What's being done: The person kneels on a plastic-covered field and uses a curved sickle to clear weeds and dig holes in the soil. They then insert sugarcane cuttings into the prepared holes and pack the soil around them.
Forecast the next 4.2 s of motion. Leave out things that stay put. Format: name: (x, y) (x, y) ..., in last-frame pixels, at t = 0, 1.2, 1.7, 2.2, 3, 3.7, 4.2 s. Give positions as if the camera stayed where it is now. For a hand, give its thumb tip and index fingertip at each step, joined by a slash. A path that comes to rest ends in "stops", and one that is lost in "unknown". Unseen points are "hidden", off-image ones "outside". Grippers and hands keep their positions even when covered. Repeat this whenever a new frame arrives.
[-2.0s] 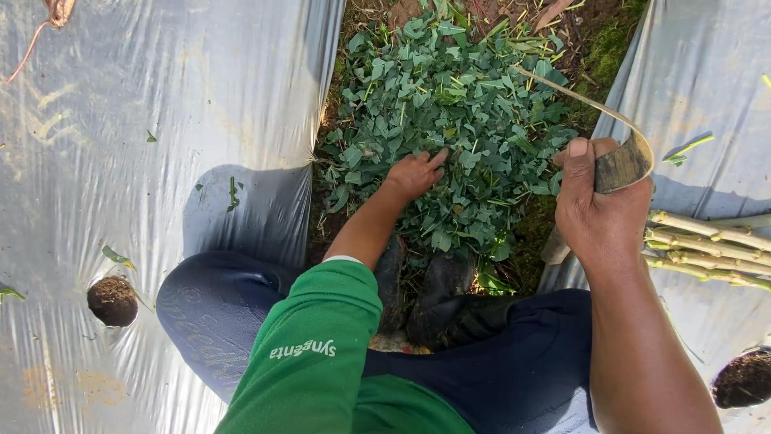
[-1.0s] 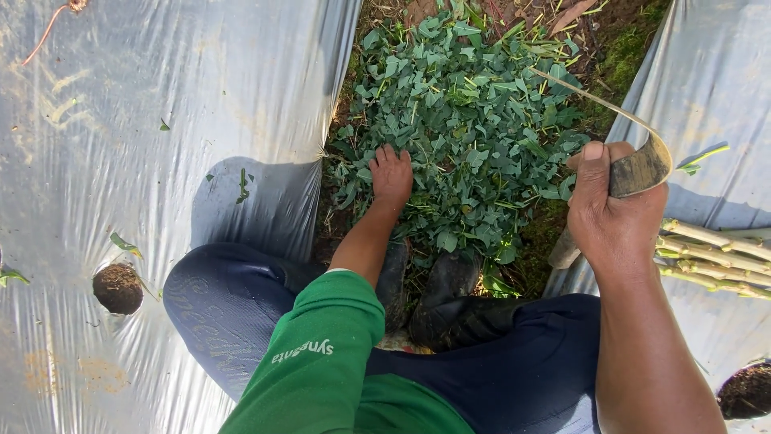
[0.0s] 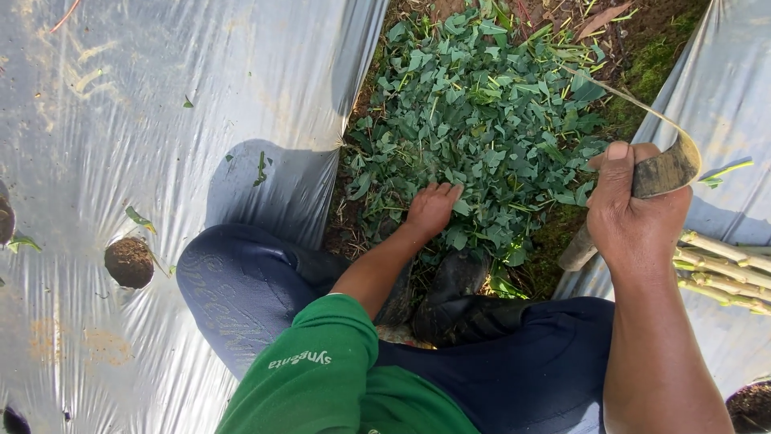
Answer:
curved sickle with wooden handle: (661, 171) (527, 183) (451, 177) (414, 166) (380, 159) (397, 144) (403, 143)
handful of green leaves: (431, 181) (373, 161) (354, 164) (339, 142) (301, 116) (319, 127) (346, 131)
left hand: (434, 205)/(459, 183) (383, 162)/(371, 142) (364, 168)/(355, 145) (341, 134)/(341, 119) (305, 115)/(281, 100) (317, 131)/(296, 113) (335, 160)/(312, 96)
right hand: (618, 146)/(599, 168) (470, 177)/(479, 172) (390, 207)/(425, 152) (355, 196)/(394, 137) (335, 180)/(352, 135) (354, 158)/(359, 132) (365, 147)/(375, 125)

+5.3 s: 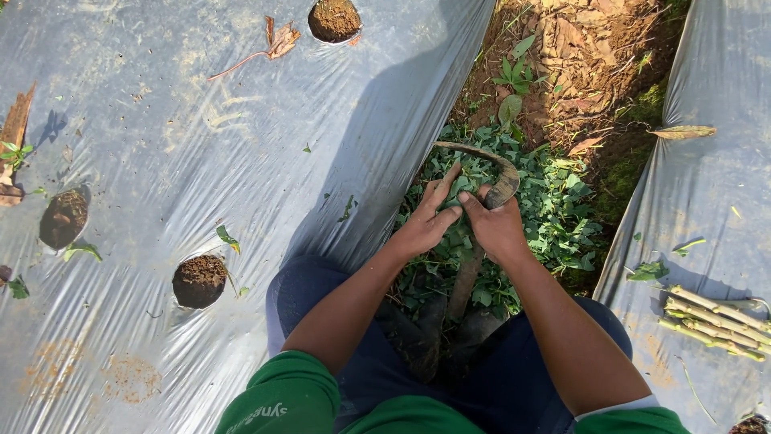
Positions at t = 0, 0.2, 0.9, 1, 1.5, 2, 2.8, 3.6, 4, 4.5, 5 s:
curved sickle with wooden handle: (502, 189) (496, 192) (471, 207) (472, 204) (475, 206) (494, 200) (486, 205) (503, 196) (498, 195) (484, 199) (496, 197)
handful of green leaves: (461, 188) (457, 185) (408, 180) (412, 182) (421, 188) (443, 197) (443, 209) (446, 190) (445, 209) stops
left hand: (458, 208)/(457, 165) (453, 201)/(444, 165) (403, 173)/(393, 171) (403, 173)/(394, 168) (416, 179)/(415, 177) (434, 194)/(425, 187) (412, 177)/(438, 177) (445, 194)/(436, 170) (449, 211)/(454, 208) (450, 206)/(444, 211) (451, 189)/(460, 198)
right hand: (469, 193)/(477, 214) (463, 195)/(465, 207) (431, 223)/(444, 195) (430, 217)/(449, 189) (442, 214)/(445, 210) (461, 205)/(467, 188) (458, 218)/(460, 201) (473, 196)/(473, 181) (462, 193)/(461, 188) (452, 204)/(449, 200) (456, 205)/(457, 198)

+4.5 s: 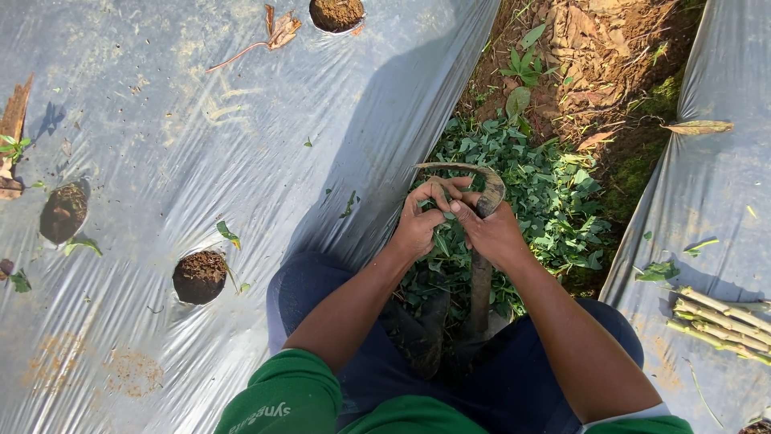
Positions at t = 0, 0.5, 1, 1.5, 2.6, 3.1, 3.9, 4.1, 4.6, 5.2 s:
curved sickle with wooden handle: (490, 197) (502, 195) (495, 202) (499, 194) (526, 205) (488, 227) (487, 230) (488, 228) (486, 233) (482, 233)
handful of green leaves: (442, 205) (447, 205) (444, 208) (447, 207) (436, 188) (446, 201) stops
left hand: (455, 205)/(449, 210) (456, 188)/(465, 196) (468, 204)/(467, 174) (467, 228)/(454, 188) (455, 195)/(443, 188) (461, 214)/(455, 205) (464, 212)/(466, 202) (463, 212)/(468, 201) (461, 214)/(472, 203) (458, 212)/(477, 202)
right hand: (457, 202)/(454, 198) (461, 203)/(462, 195) (457, 208)/(459, 194) (462, 200)/(460, 191) (494, 194)/(491, 211) (476, 232)/(482, 217) (474, 232)/(480, 230) (477, 229)/(481, 233) (473, 235)/(483, 226) (472, 239)/(484, 225)

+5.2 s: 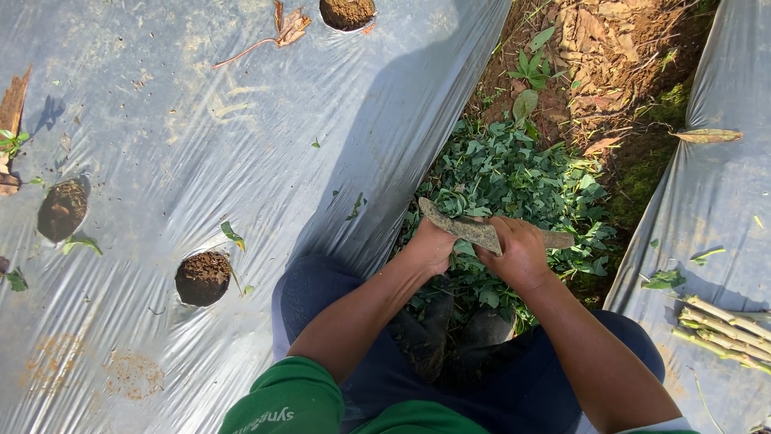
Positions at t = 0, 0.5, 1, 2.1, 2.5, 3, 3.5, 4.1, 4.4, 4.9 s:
curved sickle with wooden handle: (484, 235) (481, 226) (483, 227) (502, 218) (512, 211) (510, 216) (497, 232) (488, 238) stops
handful of green leaves: (452, 203) (452, 200) (451, 203) (462, 208) (465, 215) (458, 214) (443, 189) (452, 199) stops
left hand: (459, 213)/(478, 204) (453, 213)/(477, 206) (447, 211)/(476, 206) (474, 227)/(450, 198) (474, 235)/(460, 221) (467, 227)/(443, 236) (453, 209)/(452, 209) (450, 214)/(453, 205) (450, 217)/(451, 206) (451, 224)/(450, 210)
right hand: (474, 241)/(486, 227) (476, 238)/(487, 232) (475, 236)/(483, 225) (459, 232)/(479, 196) (468, 224)/(484, 202) (468, 226)/(481, 221) (473, 239)/(489, 218) (471, 243)/(485, 221) (470, 246)/(483, 229) (470, 246)/(484, 222)

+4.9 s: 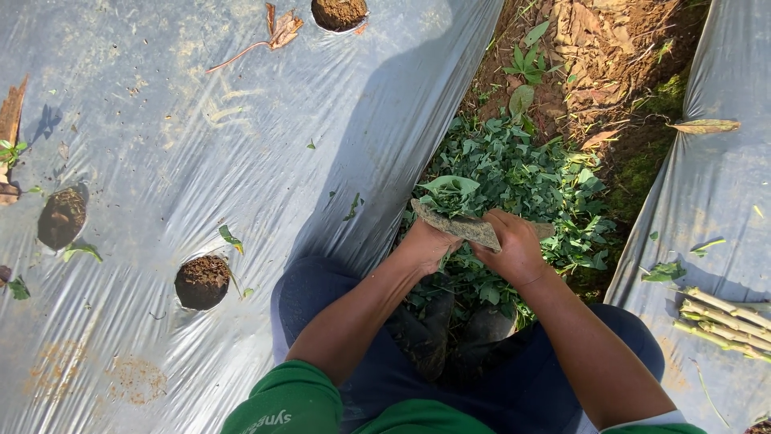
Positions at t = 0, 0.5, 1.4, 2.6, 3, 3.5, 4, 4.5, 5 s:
curved sickle with wooden handle: (483, 233) (481, 229) (476, 224) (503, 208) (510, 218) (504, 221) (531, 217) (491, 227) (487, 229)
handful of green leaves: (448, 198) (447, 193) (447, 193) (460, 213) (467, 235) (469, 234) (449, 203) (449, 200) (448, 196)
left hand: (449, 221)/(447, 208) (454, 223)/(451, 210) (457, 223)/(456, 218) (477, 237)/(457, 216) (472, 241)/(480, 219) (485, 246)/(459, 249) (470, 212)/(471, 204) (448, 215)/(460, 221) (446, 207)/(469, 208)
right hand: (468, 242)/(481, 218) (469, 238)/(482, 216) (469, 231)/(477, 226) (471, 215)/(474, 198) (485, 229)/(470, 218) (487, 231)/(465, 224) (494, 205)/(498, 220) (473, 230)/(485, 233) (474, 233)/(487, 234)

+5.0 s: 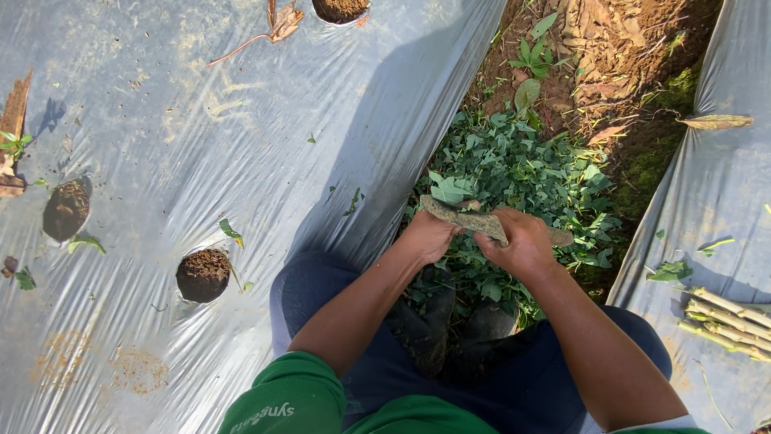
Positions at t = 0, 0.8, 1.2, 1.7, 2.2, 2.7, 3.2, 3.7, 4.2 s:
curved sickle with wooden handle: (489, 225) (486, 228) (483, 225) (481, 223) (483, 223) (485, 220) (530, 197) (507, 211) (499, 236)
handful of green leaves: (451, 192) (453, 192) (457, 193) (461, 193) (460, 193) (461, 195) (449, 206) (463, 210) (462, 250)
left hand: (449, 202)/(472, 204) (462, 206)/(477, 199) (465, 209)/(480, 195) (463, 213)/(459, 190) (457, 209)/(454, 199) (468, 217)/(442, 196) (470, 225)/(456, 202) (474, 227)/(456, 190) (481, 279)/(478, 245)
right hand: (476, 229)/(489, 230) (476, 238)/(488, 215) (475, 236)/(488, 215) (477, 232)/(488, 221) (477, 232)/(488, 217) (479, 228)/(490, 217) (508, 198)/(513, 218) (463, 238)/(484, 200) (460, 269)/(473, 227)

